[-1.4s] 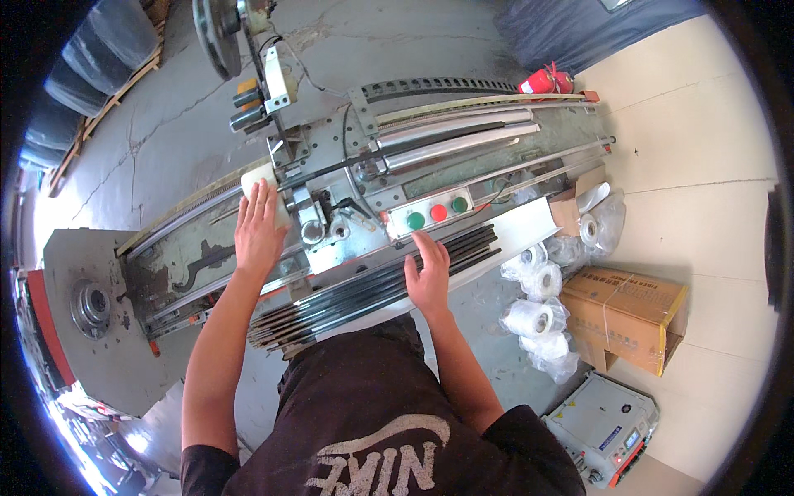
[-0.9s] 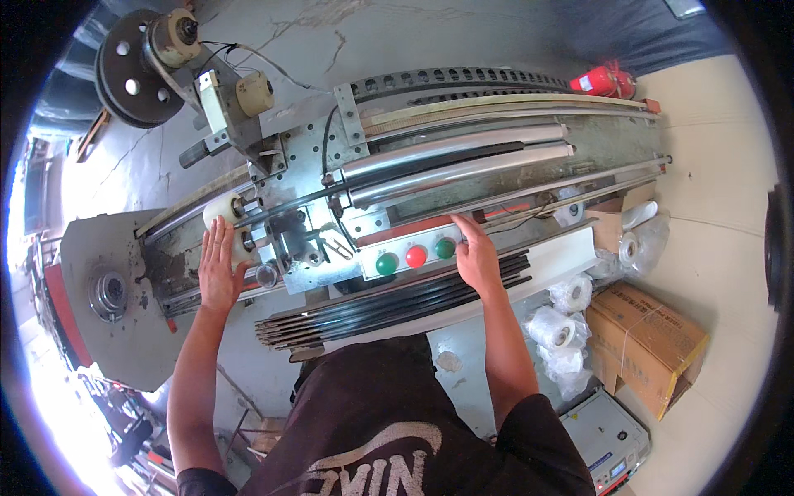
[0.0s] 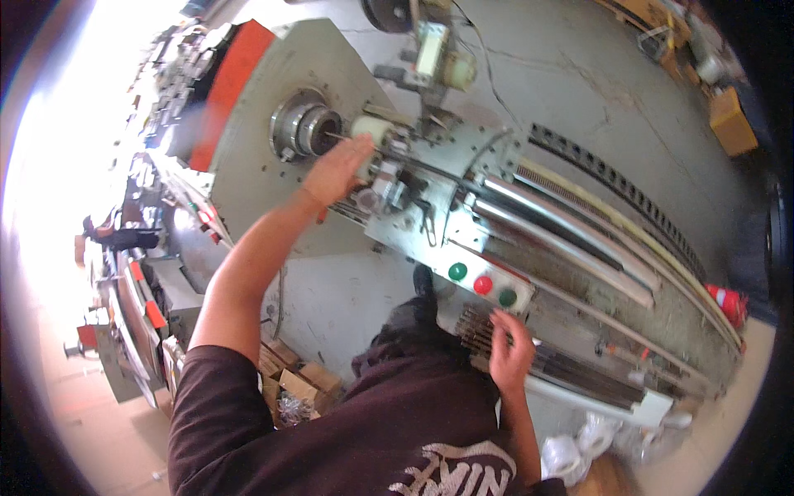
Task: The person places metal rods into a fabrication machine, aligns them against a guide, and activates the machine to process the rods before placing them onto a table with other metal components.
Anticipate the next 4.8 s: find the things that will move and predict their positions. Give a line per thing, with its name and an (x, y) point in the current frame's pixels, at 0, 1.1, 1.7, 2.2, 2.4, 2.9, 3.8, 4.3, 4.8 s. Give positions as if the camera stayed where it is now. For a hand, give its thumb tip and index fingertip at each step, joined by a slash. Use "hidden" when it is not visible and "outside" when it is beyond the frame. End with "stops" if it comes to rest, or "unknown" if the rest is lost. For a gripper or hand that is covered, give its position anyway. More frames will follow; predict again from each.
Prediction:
long dark tapered metal rod: (478, 190) (472, 184) (457, 177) (461, 179) (465, 182) (460, 181) (441, 177) (436, 176) (422, 171)
left hand: (356, 182)/(371, 148) (352, 181)/(363, 147) (354, 181)/(358, 149) (344, 163)/(351, 140) (345, 169)/(353, 144) (352, 171)/(357, 147) (361, 170)/(366, 152) (352, 169)/(358, 148) (354, 171)/(360, 149)
right hand: (499, 330)/(498, 313) (455, 199)/(489, 174) (462, 206)/(490, 175) (466, 213)/(493, 182) (466, 215)/(493, 186) (469, 216)/(499, 189) (484, 214)/(514, 193) unknown

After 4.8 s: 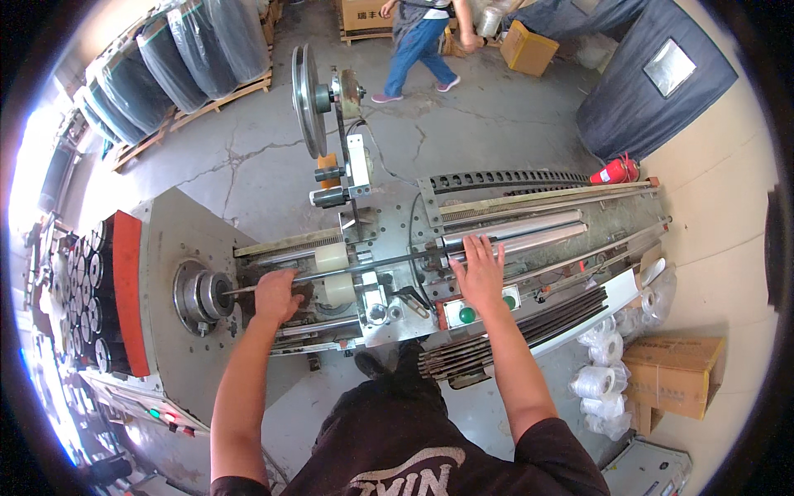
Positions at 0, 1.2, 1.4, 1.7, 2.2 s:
long dark tapered metal rod: (378, 263) (342, 269) (336, 270) (331, 271) (320, 274)
left hand: (298, 299)/(293, 274) (293, 299)/(287, 274) (316, 297)/(309, 271) (335, 297)/(329, 267) (263, 299)/(258, 282)
right hand: (453, 262)/(467, 239) (366, 284)/(378, 256) (367, 281)/(380, 255) (378, 279)/(389, 254) (385, 276)/(396, 252)

